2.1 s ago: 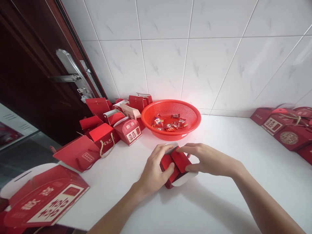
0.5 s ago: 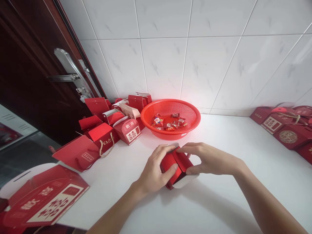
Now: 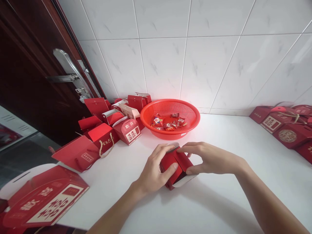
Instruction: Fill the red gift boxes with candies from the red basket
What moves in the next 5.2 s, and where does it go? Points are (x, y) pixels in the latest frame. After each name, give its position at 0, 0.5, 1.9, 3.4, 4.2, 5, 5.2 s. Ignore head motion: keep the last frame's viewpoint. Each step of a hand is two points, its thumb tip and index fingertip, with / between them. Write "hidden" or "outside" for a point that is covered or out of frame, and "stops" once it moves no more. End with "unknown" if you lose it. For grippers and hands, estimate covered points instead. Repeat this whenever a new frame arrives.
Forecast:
left hand: (176, 163)/(178, 147) (172, 157)/(173, 143) (171, 156)/(166, 139) (175, 167)/(178, 163) (180, 170)/(178, 163) (178, 166)/(177, 152) (159, 158)/(165, 147)
right hand: (186, 172)/(177, 159) (199, 186)/(186, 164) (189, 175)/(181, 167) (186, 153)/(180, 154) (194, 157)/(194, 161) (182, 164)/(184, 169) (182, 162)/(184, 167)

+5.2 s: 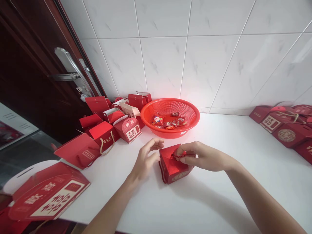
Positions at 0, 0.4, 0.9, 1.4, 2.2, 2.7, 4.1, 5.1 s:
small red gift box with red rope handles: (176, 164) (178, 163) (178, 163) (178, 162) (173, 157) (172, 157) (179, 160) (186, 166)
left hand: (159, 156)/(165, 145) (162, 155)/(165, 147) (163, 153)/(164, 151) (165, 153)/(170, 145) (168, 155)/(171, 143) (166, 155)/(170, 142) (170, 157)/(168, 142) (183, 180)/(182, 153)
right hand: (182, 160)/(184, 165) (183, 157)/(183, 162) (183, 157)/(183, 162) (181, 148)/(187, 157) (183, 158)/(173, 146) (181, 158)/(177, 155) (177, 147)/(180, 139) (192, 152)/(187, 153)

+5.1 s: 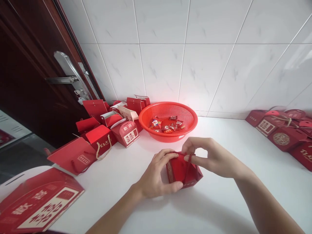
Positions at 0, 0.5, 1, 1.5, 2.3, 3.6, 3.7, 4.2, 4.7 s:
small red gift box with red rope handles: (184, 171) (194, 161) (195, 174) (190, 181) (202, 152) (196, 167) (196, 168) (185, 169) (186, 171)
left hand: (181, 185)/(180, 157) (182, 186)/(175, 146) (180, 184)/(175, 147) (182, 188)/(179, 149) (183, 178)/(176, 147) (182, 176)/(180, 152) (183, 177)/(184, 155) (182, 174)/(177, 147) (183, 179)/(184, 157)
right hand: (190, 156)/(185, 158) (205, 134)/(204, 126) (207, 149)/(202, 139) (197, 170)/(190, 159) (214, 127)/(216, 121) (202, 129)/(203, 124) (200, 129)/(200, 124) (185, 146)/(182, 139) (185, 156)/(179, 147)

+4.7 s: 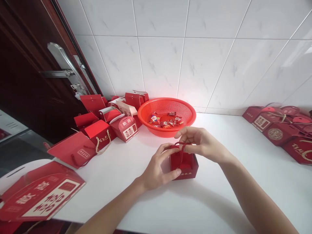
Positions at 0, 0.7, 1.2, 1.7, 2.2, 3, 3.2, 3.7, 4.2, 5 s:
left hand: (181, 171)/(182, 150) (184, 175)/(182, 148) (184, 173)/(180, 148) (183, 177)/(172, 141) (182, 174)/(173, 140) (181, 173)/(177, 147) (180, 174)/(176, 147) (178, 166)/(178, 148) (176, 168)/(177, 145) (175, 169)/(175, 148)
right hand: (183, 149)/(177, 141) (181, 153)/(174, 148) (181, 154)/(177, 149) (186, 140)/(185, 136) (183, 146)/(182, 140) (204, 166)/(185, 137) (200, 155)/(189, 141) (191, 160)/(181, 147) (190, 165)/(173, 145) (182, 141)/(181, 146)

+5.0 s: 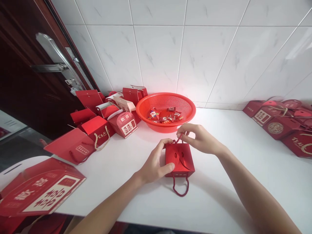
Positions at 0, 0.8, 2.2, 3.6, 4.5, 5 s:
left hand: (174, 164)/(175, 144) (172, 150)/(175, 147) (172, 151)/(176, 147) (170, 151)/(175, 148) (166, 156)/(166, 148) (170, 156)/(176, 150)
right hand: (181, 136)/(180, 141) (186, 151)/(192, 149) (185, 152)/(190, 152) (189, 154)/(186, 155) (188, 155)/(189, 154) (188, 154)/(187, 153)

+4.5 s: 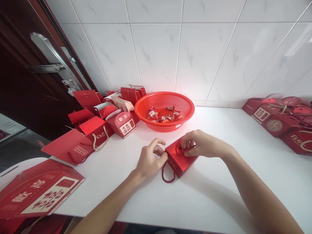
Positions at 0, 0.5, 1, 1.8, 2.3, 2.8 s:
small red gift box with red rope handles: (181, 157) (184, 157) (184, 157) (183, 156) (182, 156) (173, 161)
left hand: (165, 155)/(165, 147) (169, 155)/(175, 149) (169, 154)/(175, 147) (168, 151)/(170, 142) (162, 152)/(167, 146) (169, 160)/(170, 141)
right hand: (187, 154)/(187, 153) (187, 153)/(186, 152) (188, 155)/(189, 154) (186, 144)/(195, 147) (183, 141)/(188, 139) (167, 157)/(170, 158)

